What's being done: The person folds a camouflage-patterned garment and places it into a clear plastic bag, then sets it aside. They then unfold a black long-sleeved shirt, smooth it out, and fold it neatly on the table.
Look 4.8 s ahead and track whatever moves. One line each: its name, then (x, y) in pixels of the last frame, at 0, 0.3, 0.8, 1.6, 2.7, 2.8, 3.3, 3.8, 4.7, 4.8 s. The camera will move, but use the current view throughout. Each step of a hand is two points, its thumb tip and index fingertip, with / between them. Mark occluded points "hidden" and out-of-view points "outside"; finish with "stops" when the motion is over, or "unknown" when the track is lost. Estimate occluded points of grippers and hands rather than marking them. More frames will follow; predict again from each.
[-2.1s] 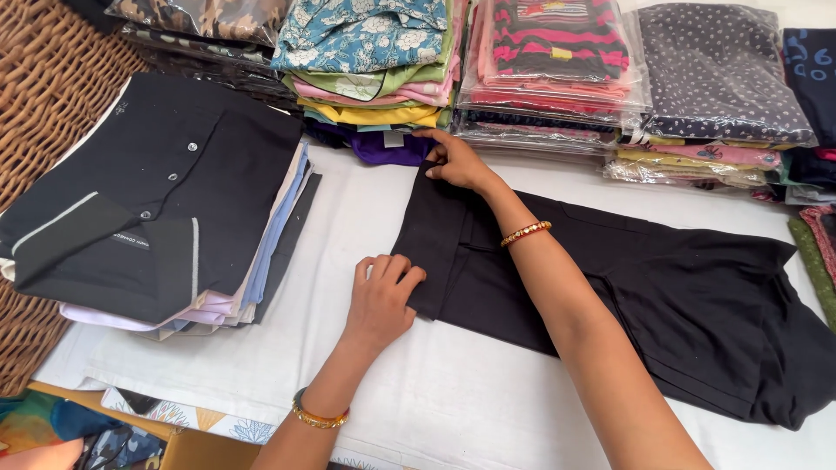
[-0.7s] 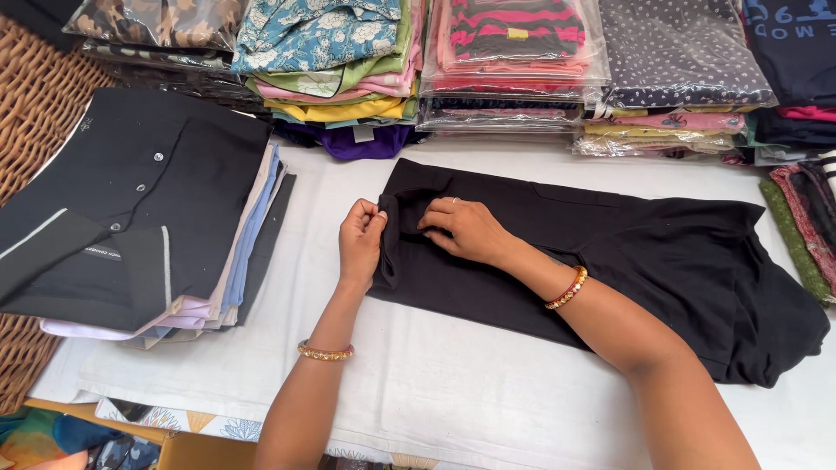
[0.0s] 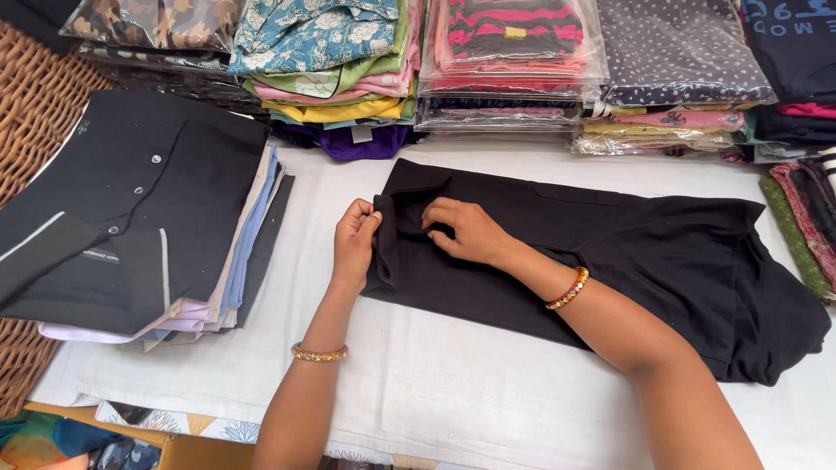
black buttoned shirt: (601, 261) (601, 262) (600, 261) (602, 260) (603, 260) (602, 259) (608, 259) (605, 264) (642, 274) (636, 267)
left hand: (380, 212)/(376, 223) (403, 219)/(407, 229) (430, 243)/(414, 198) (407, 232)/(406, 219) (428, 239)/(430, 233) (418, 234)/(420, 233) (444, 297)/(441, 266) (406, 233)/(395, 211) (619, 266)/(621, 223) (610, 244)/(621, 216)
right hand: (432, 230)/(428, 222) (436, 209)/(436, 204) (438, 217)/(436, 207) (446, 235)/(433, 226) (460, 217)/(453, 220) (462, 204)/(453, 204) (453, 180)/(449, 164) (447, 181)/(439, 173) (644, 261)/(631, 239) (641, 271)/(654, 234)

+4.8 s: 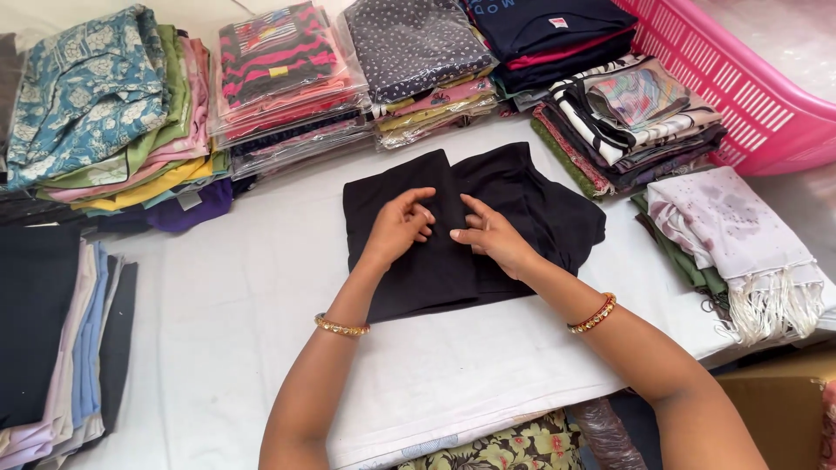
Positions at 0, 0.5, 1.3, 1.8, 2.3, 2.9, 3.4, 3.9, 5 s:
black buttoned shirt: (457, 228) (473, 221) (494, 224) (515, 220) (505, 219) (465, 101) (455, 244) (453, 248) (447, 247)
left hand: (430, 218)/(432, 192) (439, 156)/(434, 149) (501, 126)/(491, 130) (550, 145)/(539, 133) (529, 148)/(537, 119) (381, 132)/(374, 81) (412, 310)/(431, 296) (455, 308)/(445, 290) (472, 347)/(474, 311)
right hand: (456, 230)/(464, 197) (465, 293)/(447, 272) (568, 266)/(563, 261) (600, 268)/(614, 237) (559, 248)/(593, 200) (558, 131)/(544, 86) (527, 306)/(500, 281) (507, 300)/(505, 284) (521, 322)/(509, 313)

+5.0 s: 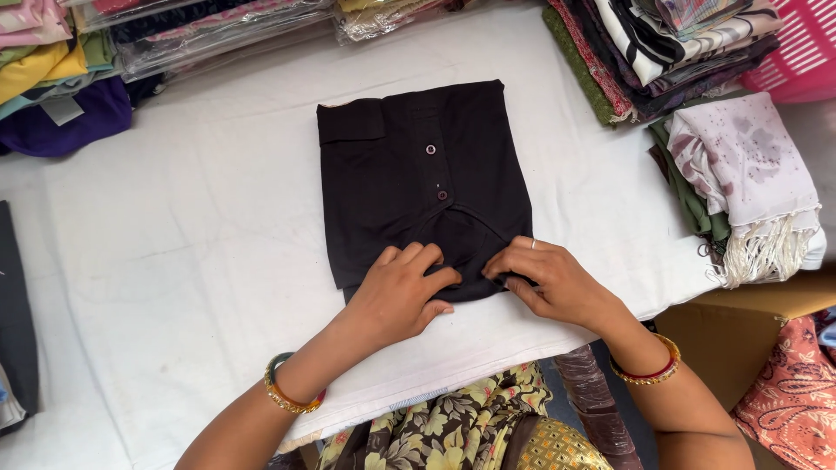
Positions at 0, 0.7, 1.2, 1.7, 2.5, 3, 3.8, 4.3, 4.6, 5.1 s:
left hand: (454, 315)/(457, 273) (434, 255)/(440, 214) (433, 283)/(451, 258) (407, 284)/(436, 253) (402, 156)/(379, 104) (400, 157)/(377, 107) (387, 149)/(373, 104) (366, 280)/(391, 252) (379, 260)/(385, 246) (367, 286)/(375, 260)
right hand: (508, 284)/(497, 276) (491, 257)/(492, 231) (483, 281)/(462, 244) (517, 261)/(475, 241) (464, 142)/(463, 89) (459, 147)/(459, 93) (471, 144)/(474, 89) (537, 271)/(491, 243) (524, 258)/(497, 231) (539, 263)/(511, 228)

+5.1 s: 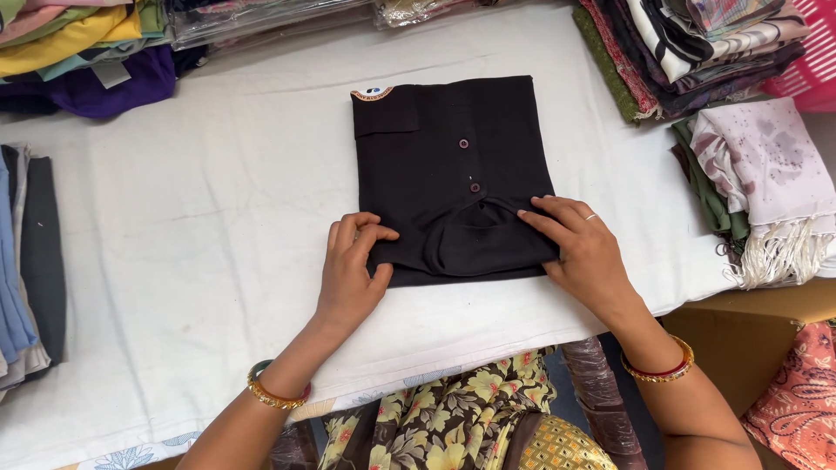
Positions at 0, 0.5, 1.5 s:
left hand: (383, 262)/(393, 237) (384, 263)/(395, 246) (365, 245)/(328, 194)
right hand: (550, 250)/(526, 213) (548, 257)/(517, 219) (545, 259)/(581, 193)

